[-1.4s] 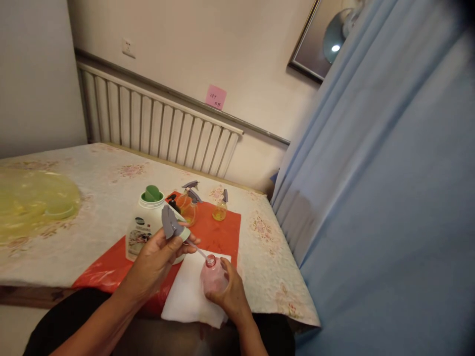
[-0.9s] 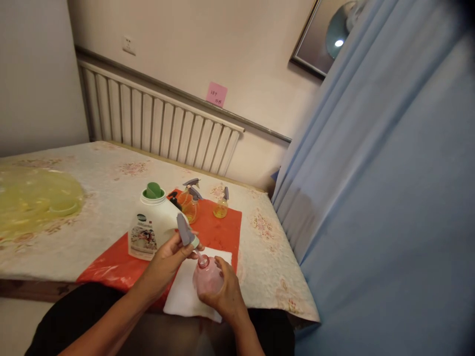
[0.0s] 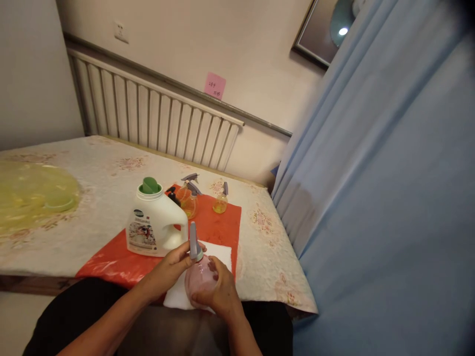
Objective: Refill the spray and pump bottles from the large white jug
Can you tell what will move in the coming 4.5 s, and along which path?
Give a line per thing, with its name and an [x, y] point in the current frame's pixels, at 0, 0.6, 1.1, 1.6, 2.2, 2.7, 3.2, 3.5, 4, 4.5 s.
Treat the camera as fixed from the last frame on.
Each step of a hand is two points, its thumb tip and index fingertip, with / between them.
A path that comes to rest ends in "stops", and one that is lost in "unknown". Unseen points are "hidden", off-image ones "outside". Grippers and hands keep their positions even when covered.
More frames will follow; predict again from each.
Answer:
pink translucent spray bottle: [200, 282] [199, 283] [200, 285] [200, 284] [200, 285] [200, 286] [199, 286] [207, 282] [230, 247] [206, 224]
grey trigger spray head: [194, 243] [198, 244] [202, 242] [202, 241] [204, 241] [204, 242] [204, 243] [212, 240] [244, 221] [212, 204]
left hand: [199, 255]/[204, 246] [201, 254]/[202, 246] [204, 255]/[206, 242] [205, 253]/[206, 240] [203, 252]/[206, 242] [204, 255]/[205, 242] [205, 257]/[205, 245] [204, 252]/[205, 244] [201, 261]/[202, 258] [203, 264]/[201, 257]
right hand: [196, 295]/[209, 256] [194, 300]/[205, 259] [195, 300]/[208, 259] [195, 300]/[207, 259] [195, 299]/[207, 259] [194, 302]/[207, 261] [195, 302]/[206, 261] [205, 294]/[213, 257] [226, 254]/[234, 235] [202, 230]/[212, 213]

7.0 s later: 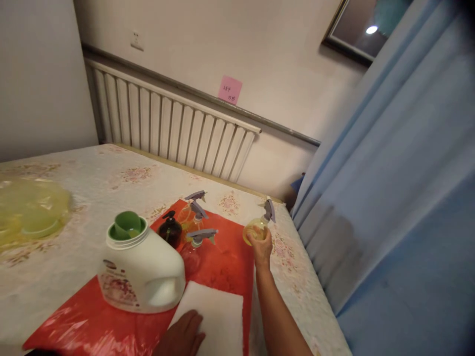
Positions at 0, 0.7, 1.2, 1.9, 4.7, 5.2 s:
yellow translucent spray bottle: [256, 231] outside outside outside outside outside
grey trigger spray head: [269, 210] [235, 311] outside outside outside outside
left hand: [202, 337]/[202, 318] [213, 340]/[218, 313] outside outside outside outside
right hand: [249, 232]/[264, 226] outside/[224, 325] outside outside outside unknown

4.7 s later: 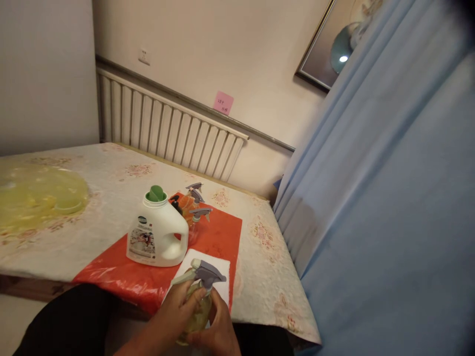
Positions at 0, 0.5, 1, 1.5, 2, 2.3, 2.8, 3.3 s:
yellow translucent spray bottle: [194, 318] [193, 319] [192, 319] [191, 315] [193, 315] [192, 316] [191, 316] [211, 288]
grey trigger spray head: [208, 274] [206, 274] [203, 274] [200, 251] [196, 236] [195, 236] [168, 231] [145, 255]
left hand: [205, 285]/[206, 291] [208, 291]/[213, 285] [206, 291]/[211, 286] [208, 269]/[209, 275] [204, 253]/[203, 262] [205, 249]/[199, 258] [187, 243]/[185, 255] [164, 261]/[166, 271]

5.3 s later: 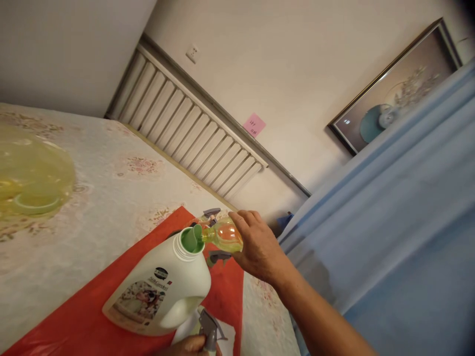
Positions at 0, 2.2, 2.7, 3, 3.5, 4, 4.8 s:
yellow translucent spray bottle: [226, 235] [221, 229] [220, 228] [220, 228] [223, 237] [259, 313] outside
grey trigger spray head: hidden hidden hidden hidden [209, 333] [207, 349] [238, 332]
right hand: [237, 247]/[227, 215] [238, 237]/[222, 210] [238, 235]/[221, 210] [238, 235]/[220, 211] [234, 249]/[226, 219] [255, 339]/[264, 285] outside

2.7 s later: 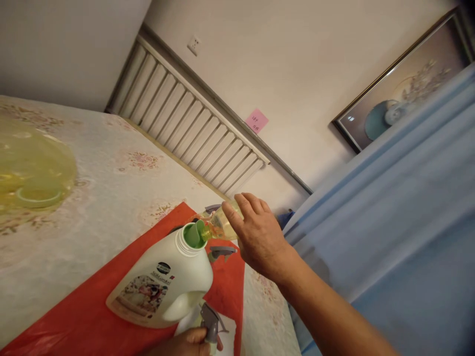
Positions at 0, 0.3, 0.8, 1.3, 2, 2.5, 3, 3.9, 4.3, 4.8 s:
yellow translucent spray bottle: [223, 223] [222, 224] [226, 233] [260, 308] outside outside outside outside outside outside
grey trigger spray head: hidden hidden [210, 326] [209, 341] [242, 327] [254, 340] [239, 355] outside outside outside
right hand: [241, 231]/[223, 206] [241, 231]/[223, 206] [236, 245]/[229, 215] [256, 333]/[265, 281] outside/[254, 351] outside unknown

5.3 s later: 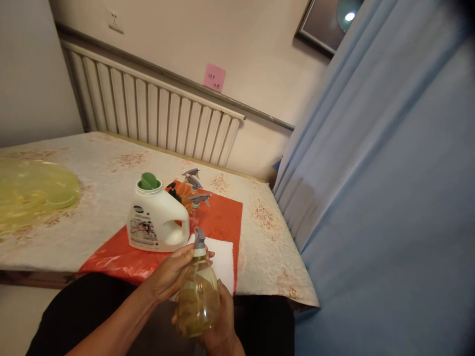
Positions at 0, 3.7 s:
yellow translucent spray bottle: [198, 300] [206, 202]
grey trigger spray head: [200, 239] [214, 192]
left hand: [198, 249]/[204, 249] [195, 278]/[194, 283]
right hand: [218, 275]/[184, 289] [225, 228]/[225, 227]

